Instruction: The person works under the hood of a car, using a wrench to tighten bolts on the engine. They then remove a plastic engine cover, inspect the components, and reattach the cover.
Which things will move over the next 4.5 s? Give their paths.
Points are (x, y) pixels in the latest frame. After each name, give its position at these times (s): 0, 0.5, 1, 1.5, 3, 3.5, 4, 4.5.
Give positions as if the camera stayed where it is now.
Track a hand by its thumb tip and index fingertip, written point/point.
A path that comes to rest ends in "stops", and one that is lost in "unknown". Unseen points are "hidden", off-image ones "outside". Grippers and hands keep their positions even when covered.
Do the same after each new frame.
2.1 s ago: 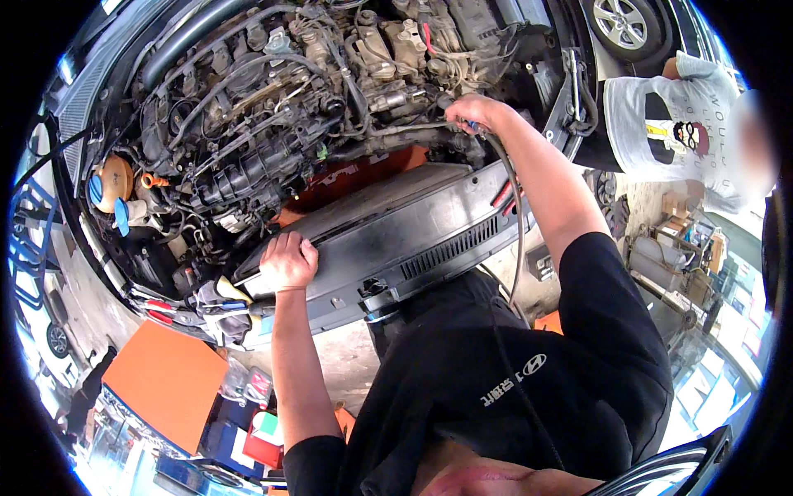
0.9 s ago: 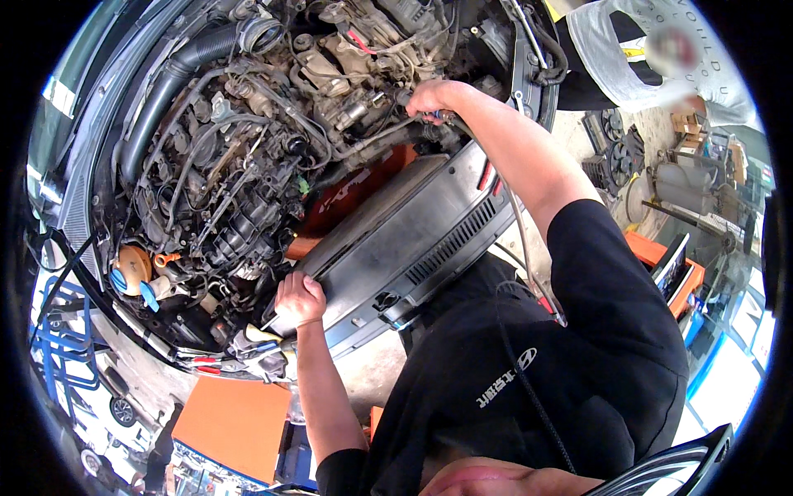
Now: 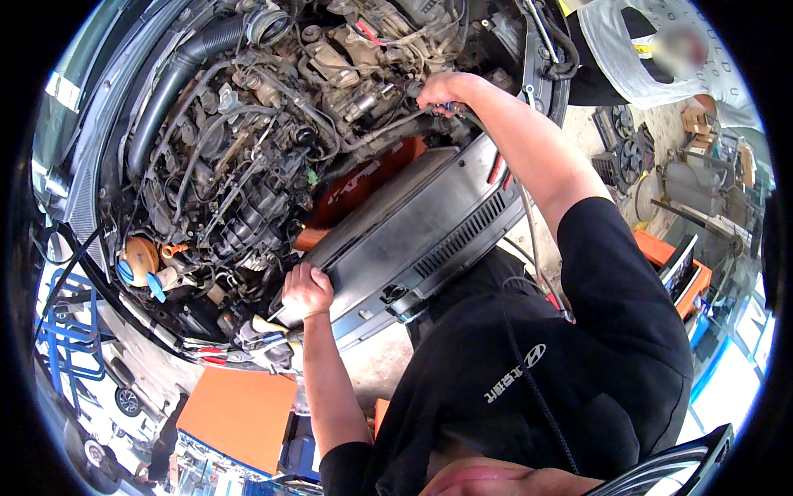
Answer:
silver pneumatic ratchet: (429, 99) (432, 101) (433, 100) (434, 100) (438, 96) (436, 94) (435, 99) (445, 91)
grey air hose: (530, 223) (532, 224) (533, 222) (533, 220) (537, 214) (539, 206) (539, 198) (537, 192)
right hand: (423, 108)/(434, 111) (423, 107)/(436, 109) (420, 106)/(433, 109) (421, 108)/(434, 109) (427, 103)/(441, 105) (426, 105)/(436, 105) (419, 107)/(434, 107) (423, 92)/(442, 103)

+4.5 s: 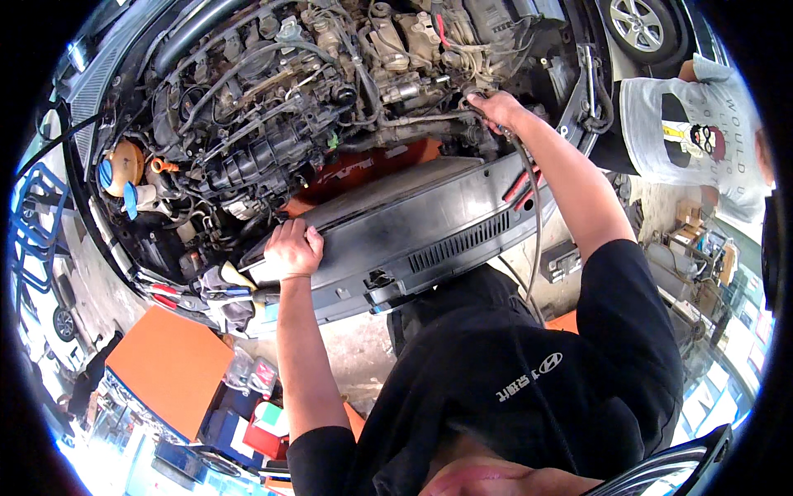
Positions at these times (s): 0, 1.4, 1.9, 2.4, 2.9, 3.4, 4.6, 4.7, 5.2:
silver pneumatic ratchet: (484, 105) (398, 445) (384, 484) (354, 495) outside (238, 478) hidden hidden hidden
grey air hose: (538, 223) (312, 360) (352, 412) (380, 384) (391, 390) hidden hidden hidden (395, 345)
left hand: (312, 227)/(304, 231) (443, 277)/(456, 265) (406, 490)/(393, 488) outside outside (236, 483)/(236, 481) (182, 401)/(182, 397) (217, 403)/(216, 397) (309, 415)/(310, 409)
right hand: (465, 99)/(477, 116) (388, 440)/(384, 438) (358, 482)/(371, 477) (329, 475)/(334, 468) (315, 479)/(320, 472) (229, 393)/(227, 385) (284, 393)/(288, 384) (311, 398)/(316, 390) (343, 412)/(344, 408)

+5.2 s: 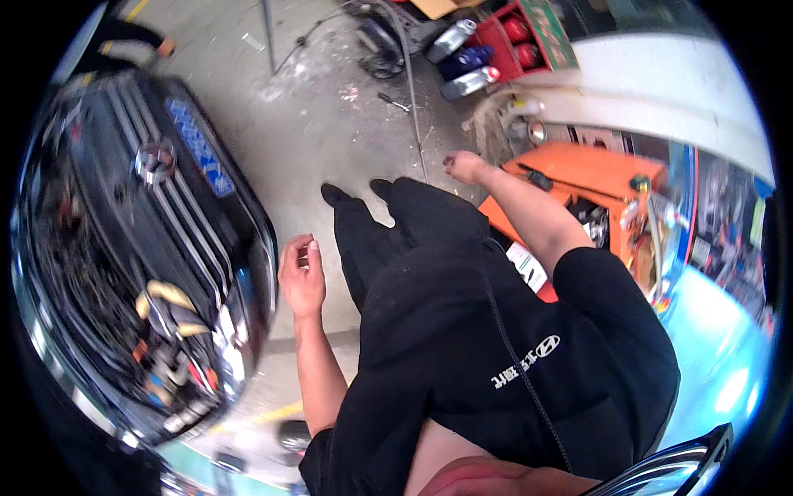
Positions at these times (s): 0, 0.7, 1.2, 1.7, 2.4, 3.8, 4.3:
ratchet wrench with black handle: (394, 102) (392, 94) (398, 88) (371, 119) (96, 264) (61, 191) (78, 182)
left hand: (313, 244)/(310, 240) (312, 349)/(308, 353) (298, 295)/(296, 297) (321, 139)/(313, 123) (146, 251)/(124, 256) (117, 247)/(122, 251) (118, 247)/(122, 252)
right hand: (447, 173)/(448, 169) (384, 113)/(390, 108) (396, 105)/(401, 101) (376, 169)/(367, 159) (191, 212)/(160, 209) (69, 187)/(74, 184) (88, 179)/(92, 175)

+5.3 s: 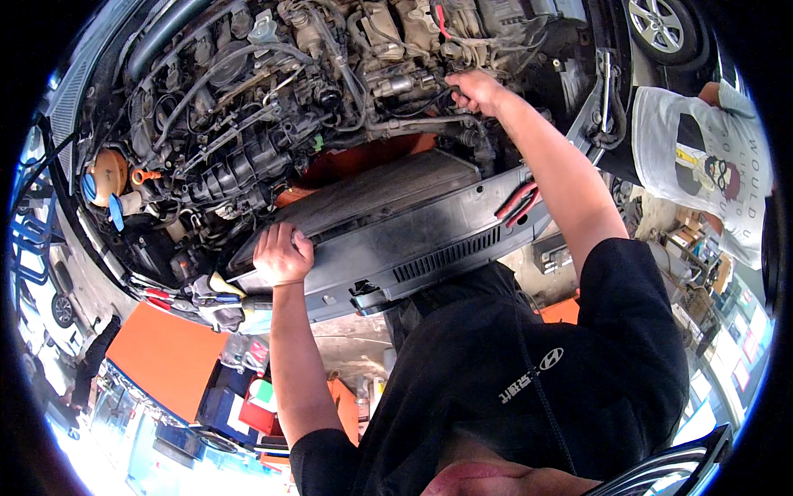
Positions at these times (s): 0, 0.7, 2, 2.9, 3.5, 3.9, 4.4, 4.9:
ratchet wrench with black handle: (455, 89) (457, 97) (453, 60) (465, 90) hidden hidden hidden hidden
right hand: (447, 80)/(448, 88) (445, 96)/(448, 89) (449, 41)/(449, 39) (461, 89)/(464, 85) (391, 109)/(394, 108) (389, 121)/(395, 120) (387, 120)/(400, 115) (408, 125)/(407, 124)

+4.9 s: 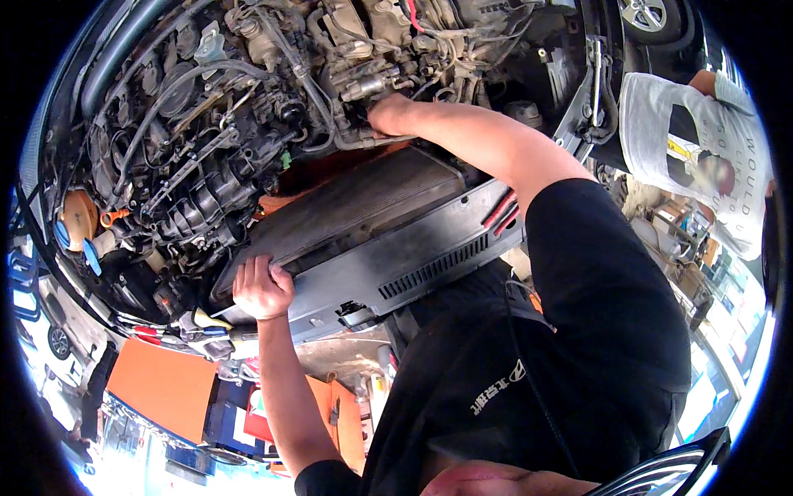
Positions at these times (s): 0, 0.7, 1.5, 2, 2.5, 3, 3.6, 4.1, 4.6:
right hand: (381, 128)/(381, 126) (350, 121)/(370, 120) (366, 140)/(370, 133) (359, 98)/(354, 101) (362, 99)/(362, 93) (361, 118)/(366, 121) (374, 121)/(380, 124) (389, 156)/(383, 146) (369, 111)/(375, 123)

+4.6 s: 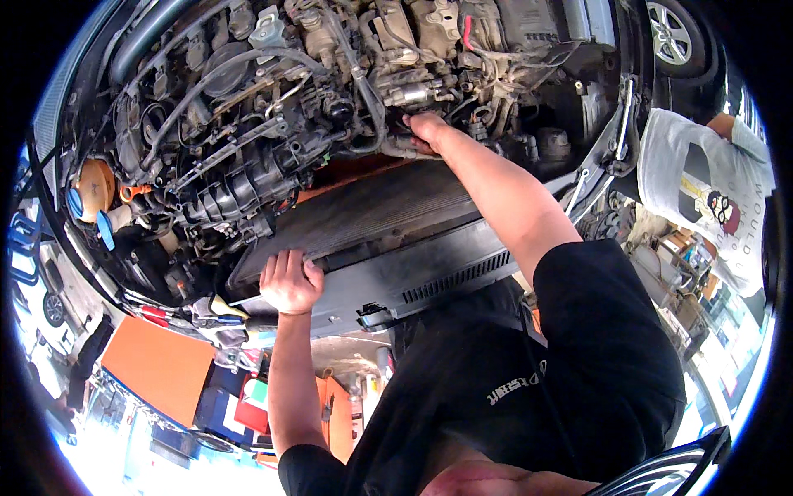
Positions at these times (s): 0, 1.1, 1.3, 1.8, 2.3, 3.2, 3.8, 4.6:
ratchet wrench with black handle: (410, 125) (405, 132) (403, 132) (407, 134) (409, 128) (429, 121) (317, 292) (249, 316)
left hand: (308, 260)/(303, 254) (327, 237)/(325, 236) (377, 166)/(386, 170) (382, 135)/(402, 133) (380, 127)/(399, 124) (385, 216)/(379, 209) (369, 333)/(367, 326) (334, 313)/(332, 306)
right hand: (404, 117)/(408, 129) (406, 115)/(397, 121) (402, 115)/(395, 120) (409, 112)/(395, 117) (413, 101)/(394, 108) (422, 110)/(428, 108) (355, 303)/(330, 281) (370, 255)/(358, 239)

